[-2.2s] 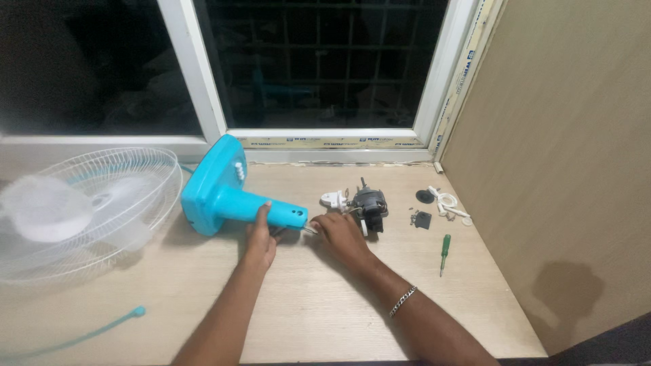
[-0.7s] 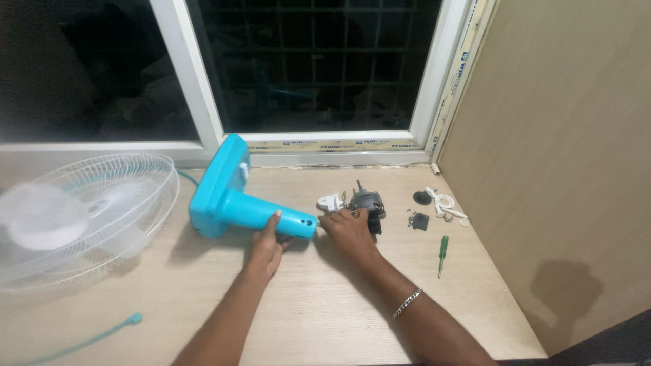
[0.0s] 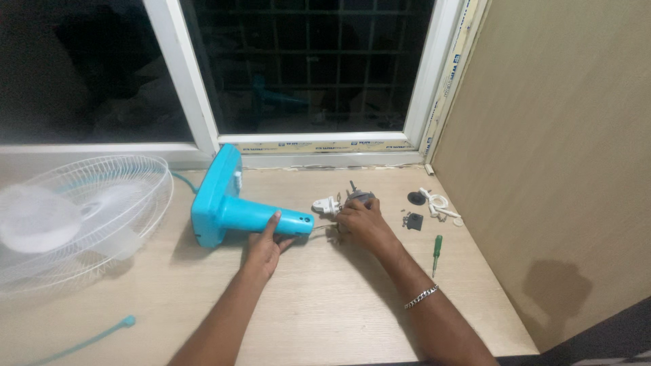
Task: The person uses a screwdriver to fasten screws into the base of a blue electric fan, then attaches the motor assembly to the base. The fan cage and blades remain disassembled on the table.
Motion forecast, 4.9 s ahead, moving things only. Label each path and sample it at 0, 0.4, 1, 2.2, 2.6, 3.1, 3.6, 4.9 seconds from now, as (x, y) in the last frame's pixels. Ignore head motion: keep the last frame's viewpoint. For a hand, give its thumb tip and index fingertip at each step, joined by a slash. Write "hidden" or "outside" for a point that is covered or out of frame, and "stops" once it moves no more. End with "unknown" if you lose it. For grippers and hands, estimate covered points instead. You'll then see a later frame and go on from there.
fan motor assembly: (359, 205) (357, 205) (344, 214) (345, 218) (340, 217) (341, 218) (339, 219) (346, 215)
left hand: (278, 216)/(276, 214) (281, 217)/(283, 215) (279, 216)/(280, 217) (301, 241)/(280, 257) (274, 204)/(268, 207) (161, 241)/(158, 237) (123, 258)/(126, 250) (318, 252)/(315, 231)
right hand: (341, 234)/(334, 224) (329, 227)/(323, 218) (326, 214)/(327, 210) (342, 253)/(347, 199) (335, 250)/(345, 200) (337, 252)/(345, 201) (338, 253)/(345, 200) (372, 220)/(370, 198)

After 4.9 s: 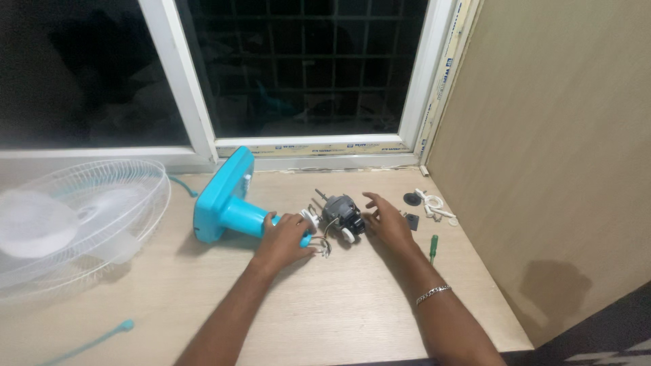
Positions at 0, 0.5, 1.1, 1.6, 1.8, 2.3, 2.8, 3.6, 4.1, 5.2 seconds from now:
small metal screw: hidden hidden hidden (386, 216) (386, 216) (388, 199) (354, 203) (345, 212) hidden hidden
left hand: (314, 254)/(311, 233) (339, 250)/(336, 208) (338, 249)/(339, 215) (343, 259)/(338, 214) (333, 246)/(317, 204) (325, 238)/(325, 213) (328, 236)/(338, 204) (327, 235)/(329, 203) stops
right hand: (367, 221)/(365, 200) (354, 219)/(350, 217) (405, 208)/(409, 205) (403, 213)/(400, 214) (405, 209)/(400, 211) (390, 206)/(389, 203) (357, 205)/(354, 199) (348, 215)/(345, 211) (336, 223)/(337, 219) (335, 215)/(335, 209)

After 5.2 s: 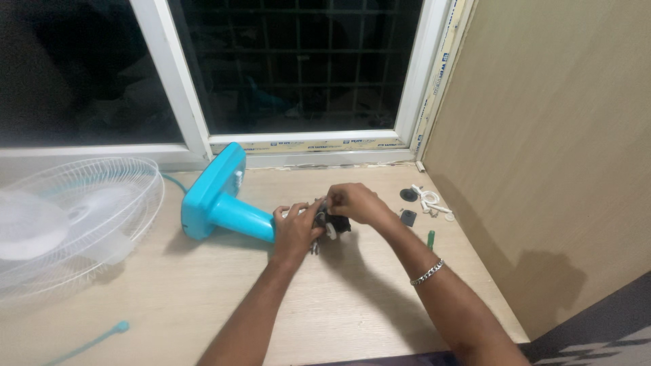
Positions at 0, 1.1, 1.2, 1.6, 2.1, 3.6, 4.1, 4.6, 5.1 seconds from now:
right hand: (331, 211)/(332, 205) (329, 211)/(324, 201) (330, 213)/(323, 201) (330, 208)/(322, 205) (332, 208)/(321, 199) (325, 205)/(314, 202) (328, 210)/(313, 201) (326, 212)/(310, 192) (381, 189)/(388, 185)

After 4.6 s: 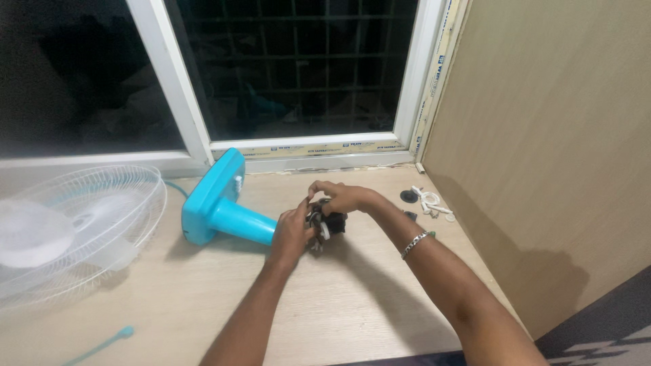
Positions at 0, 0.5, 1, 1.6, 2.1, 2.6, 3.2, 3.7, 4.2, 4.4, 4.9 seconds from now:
green screwdriver: (431, 234) (430, 242) (429, 249) (392, 196) (346, 223) (347, 224) (350, 234) (350, 233) (376, 208) (362, 221) (355, 231)
left hand: (319, 228)/(311, 196) (319, 230)/(318, 202) (319, 231)/(320, 204) (319, 231)/(319, 203) (319, 232)/(317, 202) (320, 233)/(319, 204) (326, 240)/(320, 198) (332, 238)/(319, 202) (334, 240)/(320, 203) (335, 240)/(324, 202) (320, 226)/(322, 202)
right hand: (326, 214)/(310, 195) (381, 191)/(388, 186) (425, 227)/(429, 232) (391, 200)/(387, 203) (334, 235)/(333, 214) (338, 239)/(339, 217) (338, 232)/(342, 228) (336, 235)/(342, 225) (369, 210)/(367, 194) (352, 224)/(356, 211) (340, 232)/(347, 222)

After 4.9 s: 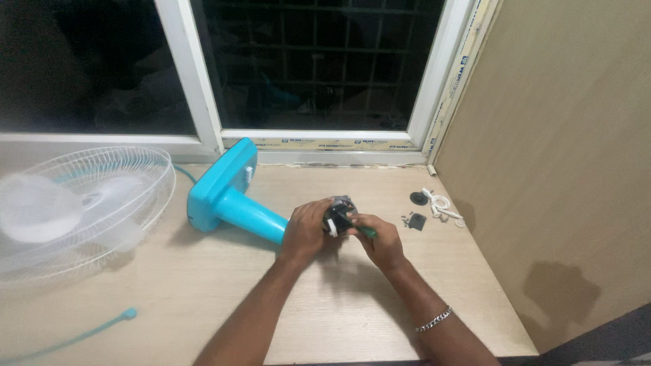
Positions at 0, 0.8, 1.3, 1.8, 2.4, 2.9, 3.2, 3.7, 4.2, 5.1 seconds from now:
green screwdriver: (364, 230) (354, 230) (354, 225) (354, 225) (356, 224) (355, 222) (354, 221) (348, 224) (350, 228) (354, 229)
right hand: (348, 230)/(357, 220) (341, 228)/(345, 218) (341, 224)/(346, 217) (342, 224)/(347, 216) (346, 222)/(355, 215) (346, 221)/(353, 211) (345, 222)/(349, 209) (346, 225)/(344, 213) (342, 233)/(340, 219) (337, 236)/(333, 229)

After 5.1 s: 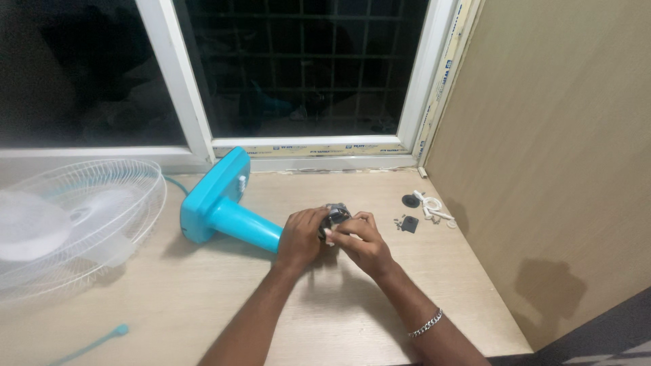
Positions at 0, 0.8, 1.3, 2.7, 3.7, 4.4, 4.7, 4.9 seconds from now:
left hand: (319, 225)/(327, 210) (323, 232)/(325, 210) (330, 237)/(326, 208) (319, 226)/(327, 210) stops
right hand: (331, 240)/(327, 234) (330, 225)/(326, 215) (324, 235)/(319, 232) (331, 234)/(329, 227) stops

